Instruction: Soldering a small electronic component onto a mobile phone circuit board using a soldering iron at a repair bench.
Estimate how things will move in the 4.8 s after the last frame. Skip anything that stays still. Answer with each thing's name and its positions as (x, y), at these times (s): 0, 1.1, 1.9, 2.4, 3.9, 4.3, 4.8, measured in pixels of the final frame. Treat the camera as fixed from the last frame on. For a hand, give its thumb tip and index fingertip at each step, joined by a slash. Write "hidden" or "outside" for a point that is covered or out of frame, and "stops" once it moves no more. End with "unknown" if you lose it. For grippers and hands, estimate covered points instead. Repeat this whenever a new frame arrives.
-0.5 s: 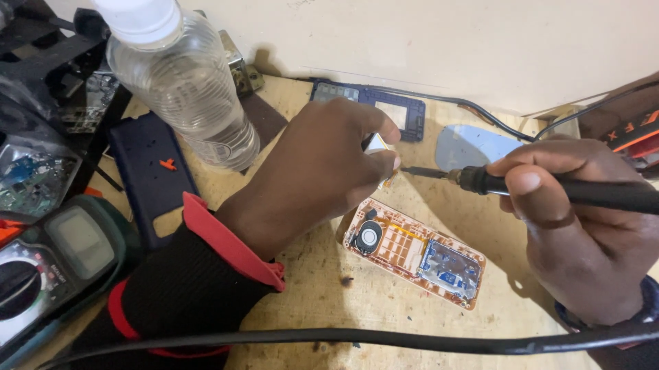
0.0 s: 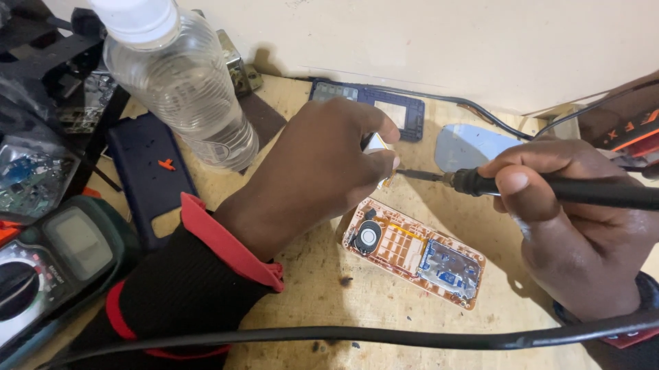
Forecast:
black soldering iron: (558, 189) (562, 193) (560, 198) (559, 196) (611, 201) (624, 182) (410, 15)
small white phone display with yellow ribbon: (377, 150) (377, 150) (377, 150) (376, 149) (461, 163) (452, 163) (423, 174)
left hand: (389, 155)/(396, 151) (387, 157)/(395, 158) (384, 156)/(396, 158) (387, 156)/(396, 156) (486, 162)/(486, 143) (477, 163)/(475, 149) (442, 183)/(447, 182)
right hand: (513, 168)/(499, 170) (521, 169)/(503, 170) (519, 175)/(508, 176) (519, 174)/(511, 181) (565, 165)/(543, 156) (591, 145)/(560, 143) (351, 29)/(348, 58)

